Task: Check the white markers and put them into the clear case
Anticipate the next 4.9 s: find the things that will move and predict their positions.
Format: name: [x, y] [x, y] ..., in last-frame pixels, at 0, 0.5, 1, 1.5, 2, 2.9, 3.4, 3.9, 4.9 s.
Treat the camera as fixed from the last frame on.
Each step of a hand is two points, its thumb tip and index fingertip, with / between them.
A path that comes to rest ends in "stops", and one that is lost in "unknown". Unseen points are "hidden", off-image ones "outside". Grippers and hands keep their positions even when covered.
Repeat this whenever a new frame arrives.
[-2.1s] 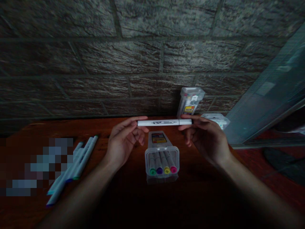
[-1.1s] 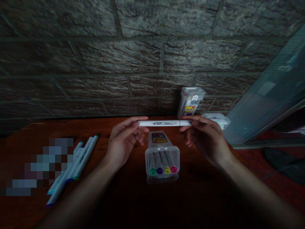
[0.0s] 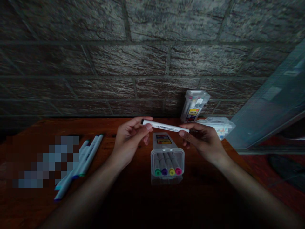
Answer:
white marker with black ends: [165, 127] [166, 126] [167, 126] [169, 125] [168, 128] [191, 129] [196, 140] [195, 141] [192, 141]
left hand: [153, 125]/[153, 119] [152, 124]/[151, 118] [152, 124]/[152, 120] [154, 128]/[154, 121] [159, 131]/[160, 120] [196, 135]/[205, 121] [191, 140]/[198, 134] [191, 141]/[197, 135] [188, 140]/[196, 135]
right hand: [178, 133]/[178, 128] [178, 136]/[179, 128] [180, 133]/[180, 127] [183, 129]/[184, 123] [180, 134]/[178, 127] [182, 134]/[180, 131] [185, 136]/[184, 134] [184, 138]/[182, 132] [183, 137]/[181, 132]

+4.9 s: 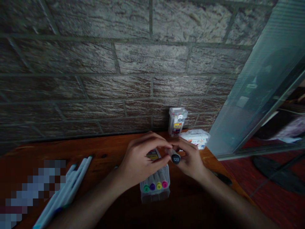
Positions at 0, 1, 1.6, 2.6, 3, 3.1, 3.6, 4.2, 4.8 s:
white marker with black ends: [173, 155] [155, 133] [146, 142] [150, 152] [152, 146] [156, 132] [163, 117] [161, 124] [180, 150]
left hand: [168, 154]/[172, 150] [150, 141]/[153, 140] [149, 136]/[145, 142] [150, 135]/[149, 139] [150, 134]/[146, 141] [151, 135]/[147, 137] [149, 129]/[151, 125] [153, 136]/[153, 130] [158, 150]/[162, 150]
right hand: [167, 151]/[165, 146] [153, 137]/[155, 135] [143, 146]/[136, 140] [147, 154]/[136, 147] [150, 150]/[144, 146] [156, 136]/[155, 130] [176, 108]/[173, 103] [174, 106]/[174, 111] [209, 155]/[201, 152]

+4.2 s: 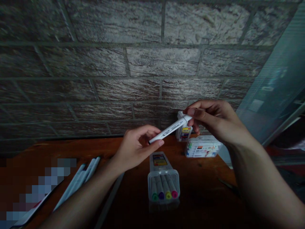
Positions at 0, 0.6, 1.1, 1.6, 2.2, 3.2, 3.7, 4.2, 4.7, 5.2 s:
white marker with black ends: [172, 128] [193, 159] [192, 205] [159, 194] [157, 184] stops
white marker with green ends: [92, 173] [92, 173] [92, 173] [92, 173] [92, 173] [92, 173] [89, 174] [86, 175] [113, 166] [166, 147]
left hand: [163, 141]/[163, 134] [169, 157]/[173, 158] [162, 154]/[168, 156] [162, 156]/[165, 161] [161, 156]/[165, 162] [152, 146]/[156, 148] [108, 156]/[113, 155] [95, 172]/[92, 165] [118, 158]/[120, 159] [159, 148]/[166, 143]
right hand: [187, 111]/[186, 116] [229, 168]/[221, 164] outside/[224, 217] [165, 203]/[159, 207] [159, 200]/[158, 198] [176, 141]/[176, 153] [171, 148]/[176, 160] [171, 149]/[175, 159] [170, 150]/[175, 159] [178, 144]/[174, 132]

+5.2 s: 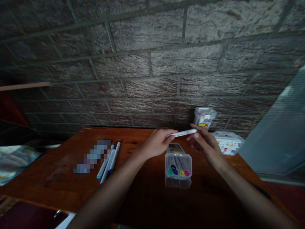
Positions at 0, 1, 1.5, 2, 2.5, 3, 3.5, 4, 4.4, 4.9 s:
left hand: [176, 137]/[182, 135] [163, 130]/[168, 130] [173, 140]/[171, 138] [171, 138]/[171, 137] [170, 138]/[170, 139] [170, 138]/[170, 134] [167, 133]/[168, 132] [163, 132]/[167, 130] stops
right hand: [193, 134]/[190, 126] [196, 138]/[191, 135] [189, 143]/[190, 140] [191, 140]/[191, 139] [191, 140]/[192, 141] [191, 141]/[191, 138] [194, 138]/[193, 136] [199, 134]/[194, 132] stops

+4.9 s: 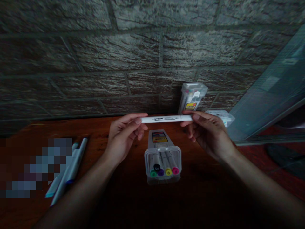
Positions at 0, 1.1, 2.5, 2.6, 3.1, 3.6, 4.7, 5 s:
white marker with green ends: [166, 119] [166, 126] [165, 122] [165, 122] [165, 121] [165, 120] [165, 125] [166, 125]
left hand: [142, 119]/[147, 114] [155, 128]/[153, 125] [143, 121]/[148, 117] [142, 121]/[148, 117] [139, 118]/[147, 116] [139, 117]/[147, 115] [153, 126]/[152, 123] [155, 127]/[153, 125]
right hand: [193, 115]/[185, 112] [177, 129]/[183, 123] [188, 118]/[185, 119] [189, 117]/[185, 119] [193, 116]/[185, 114] [195, 114]/[185, 112] [180, 125]/[183, 121] [179, 128]/[184, 123]

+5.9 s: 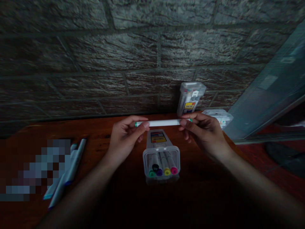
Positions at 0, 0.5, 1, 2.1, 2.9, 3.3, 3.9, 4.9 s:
left hand: [149, 124]/[149, 121] [144, 119]/[147, 117] [138, 119]/[146, 115] [139, 118]/[146, 114] [154, 127]/[152, 124] [152, 125]/[152, 122] [145, 121]/[147, 118] [138, 117]/[145, 114]
right hand: [181, 121]/[181, 119] [185, 117]/[182, 117] [190, 115]/[183, 113] [188, 116]/[184, 116] [176, 128]/[183, 122] [178, 126]/[181, 121] [184, 119]/[182, 119] [192, 112]/[183, 111]

